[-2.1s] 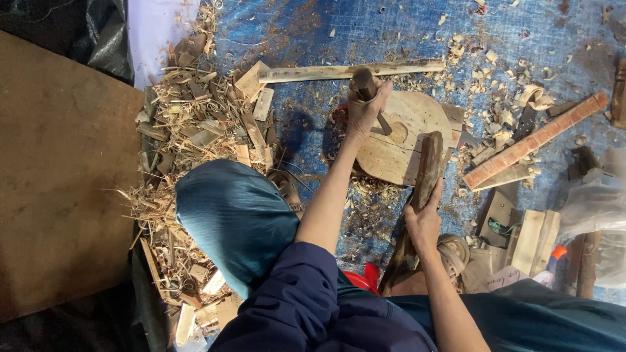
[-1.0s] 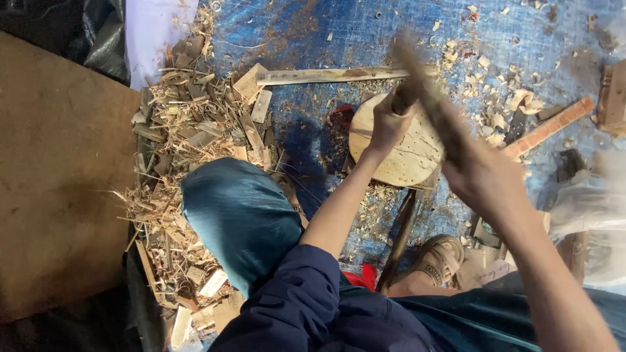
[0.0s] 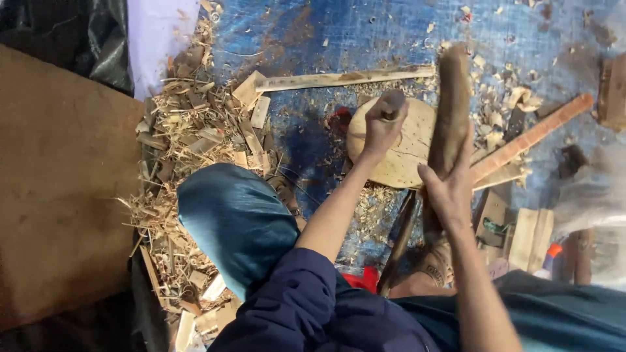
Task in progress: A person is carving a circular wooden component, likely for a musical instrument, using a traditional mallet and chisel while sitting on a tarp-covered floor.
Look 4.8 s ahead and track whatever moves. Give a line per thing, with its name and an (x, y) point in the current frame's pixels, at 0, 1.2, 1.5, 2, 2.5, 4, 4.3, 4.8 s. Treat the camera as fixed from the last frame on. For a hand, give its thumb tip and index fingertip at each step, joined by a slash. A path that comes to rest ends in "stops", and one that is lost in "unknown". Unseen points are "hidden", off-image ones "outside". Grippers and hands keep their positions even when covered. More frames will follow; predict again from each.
wooden-handled chisel: (390, 108) (435, 165) (436, 167) (437, 162) (438, 156) (432, 140) (435, 142) (427, 169)
wooden club mallet: (446, 142) (430, 189) (430, 190) (430, 193) (430, 194) (513, 184) (481, 177) (426, 196)
left hand: (399, 103)/(399, 102) (455, 164)/(464, 159) (459, 161)/(461, 165) (453, 156)/(459, 159) (458, 160)/(460, 153) (448, 136)/(445, 136) (448, 150)/(450, 140) (442, 188)/(452, 181)
right hand: (419, 164)/(472, 119) (415, 200)/(436, 183) (412, 197)/(431, 192) (412, 198)/(438, 184) (416, 197)/(447, 177) (472, 193)/(491, 186) (443, 188)/(509, 168) (413, 205)/(438, 187)

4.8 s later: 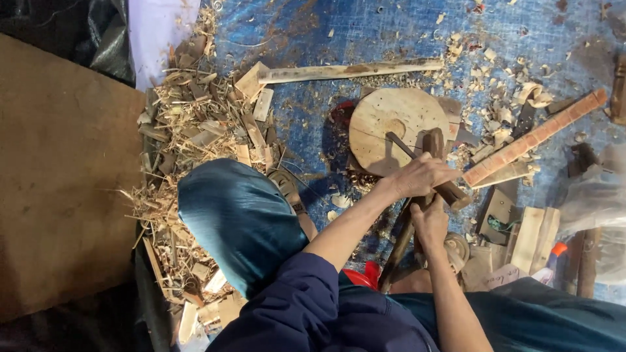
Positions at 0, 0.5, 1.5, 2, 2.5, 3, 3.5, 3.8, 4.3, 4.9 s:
wooden-handled chisel: (427, 168) (426, 150) (434, 153) (434, 140) (424, 125) (424, 115) (432, 142) (427, 168) (437, 155) (435, 145)
wooden club mallet: (426, 196) (425, 192) (427, 193) (431, 186) (469, 162) (558, 150) (428, 186) (422, 189) stops
left hand: (442, 187)/(452, 180) (449, 150)/(441, 148) (452, 168)/(459, 152) (455, 145)/(453, 141) (449, 125)/(445, 121) (442, 116)/(438, 118) (449, 149)/(454, 140) (439, 178)/(452, 181) (457, 171)/(468, 148) (449, 155)/(459, 142)
right hand: (413, 205)/(438, 186) (411, 204)/(444, 176) (411, 204)/(444, 177) (414, 200)/(452, 171) (443, 186)/(503, 142) (441, 188)/(466, 184) (405, 192)/(447, 163) (410, 198)/(433, 182) (410, 200)/(439, 175) (409, 199)/(439, 173)

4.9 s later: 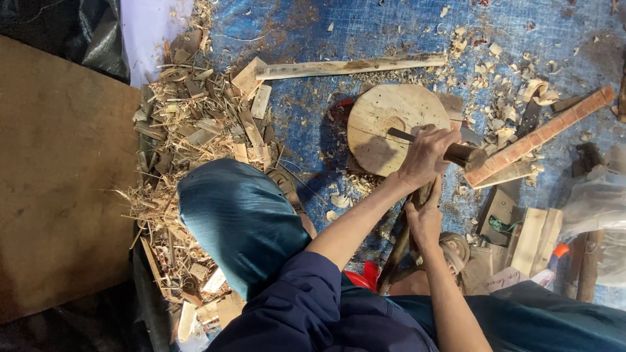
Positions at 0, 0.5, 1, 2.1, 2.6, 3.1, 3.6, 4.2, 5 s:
wooden-handled chisel: (437, 148) (437, 144) (436, 132) (436, 116) (433, 136) (433, 155) (348, 110) (348, 104) (357, 96)
wooden club mallet: (423, 192) (423, 192) (428, 184) (571, 170) (448, 175) (428, 190) (427, 185) stops
left hand: (452, 157)/(463, 146) (450, 156)/(461, 141) (458, 134)/(454, 131) (454, 122)/(446, 124) (453, 142)/(453, 138) (446, 163)/(460, 155) (361, 90)/(356, 96) (357, 94)/(344, 90) (371, 92)/(355, 87)
right hand: (410, 202)/(441, 176) (408, 202)/(441, 174) (408, 199)/(447, 170) (501, 187)/(611, 168) (419, 192)/(472, 167) (413, 202)/(448, 178) stops

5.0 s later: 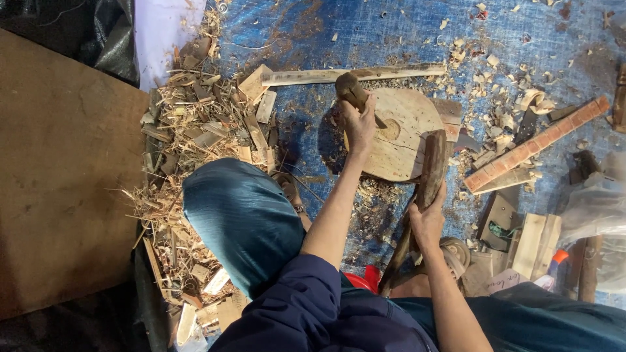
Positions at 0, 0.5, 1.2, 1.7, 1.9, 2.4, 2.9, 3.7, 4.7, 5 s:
wooden-handled chisel: (360, 101) (368, 100) (379, 103) (349, 120) (346, 135) (352, 137) (372, 128) (447, 178) (443, 172) (443, 172)
wooden club mallet: (429, 186) (429, 187) (429, 185) (429, 185) (429, 185) (429, 190) (430, 189) (429, 197) (428, 203) (428, 202)
round wooden disc with carved center: (394, 134) (394, 134) (394, 134) (394, 134) (392, 136) (394, 136) (412, 140) stops
left hand: (374, 97)/(358, 92) (384, 99)/(378, 97) (395, 110)/(381, 86) (366, 104)/(360, 110) (354, 111)/(349, 114) (362, 120)/(356, 120) (390, 109)/(381, 109) (467, 191)/(481, 184) (462, 187)/(468, 173) (462, 187)/(470, 174)
right hand: (413, 203)/(446, 179) (412, 202)/(446, 179) (414, 202)/(447, 179) (413, 204)/(446, 180) (412, 202)/(446, 180) (411, 204)/(447, 183) (412, 204)/(448, 182) (413, 204)/(433, 195) (412, 204)/(444, 190) (413, 206)/(442, 191)

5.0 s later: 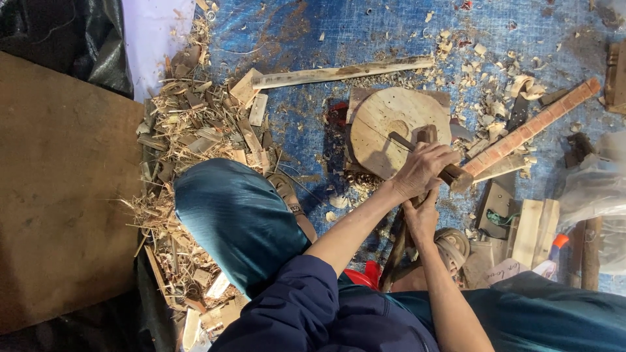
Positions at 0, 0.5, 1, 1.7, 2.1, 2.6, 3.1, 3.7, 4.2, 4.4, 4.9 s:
wooden-handled chisel: (431, 161) (431, 156) (429, 133) (426, 122) (425, 119) (427, 122) (433, 162) (437, 161) (437, 156) (436, 156) (435, 150)
wooden club mallet: (421, 194) (421, 193) (461, 170) (483, 154) (544, 166) (466, 156) (430, 184) (426, 191) stops
left hand: (451, 175)/(457, 162) (449, 169)/(455, 155) (448, 131)/(442, 133) (439, 119)/(432, 121) (442, 120)/(434, 121) (442, 126)/(439, 122) (454, 170)/(459, 165) (456, 165)/(461, 156) (453, 165)/(461, 150) (451, 164)/(460, 152) (454, 155)/(456, 147)
right hand: (406, 198)/(434, 181) (405, 196)/(439, 176) (427, 184)/(484, 166) (451, 192)/(517, 156) (470, 185)/(522, 178) (439, 189)/(496, 153) (413, 191)/(449, 177) stops

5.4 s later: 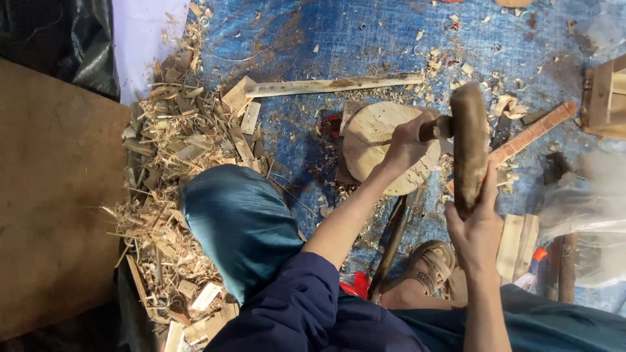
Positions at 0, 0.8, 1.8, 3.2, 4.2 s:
wooden-handled chisel: (421, 133) (415, 132) (416, 135) (359, 112) (358, 105)
wooden club mallet: (469, 166) (492, 168) (456, 181) (412, 194) (413, 192)
left hand: (435, 132)/(432, 129) (426, 133)/(423, 133) (424, 134)/(425, 122) (376, 101)/(369, 110) (376, 96)/(368, 104)
right hand: (459, 205)/(481, 183) (469, 184)/(509, 143) (424, 195)/(477, 167) (398, 210)/(426, 192) (397, 210)/(424, 191)

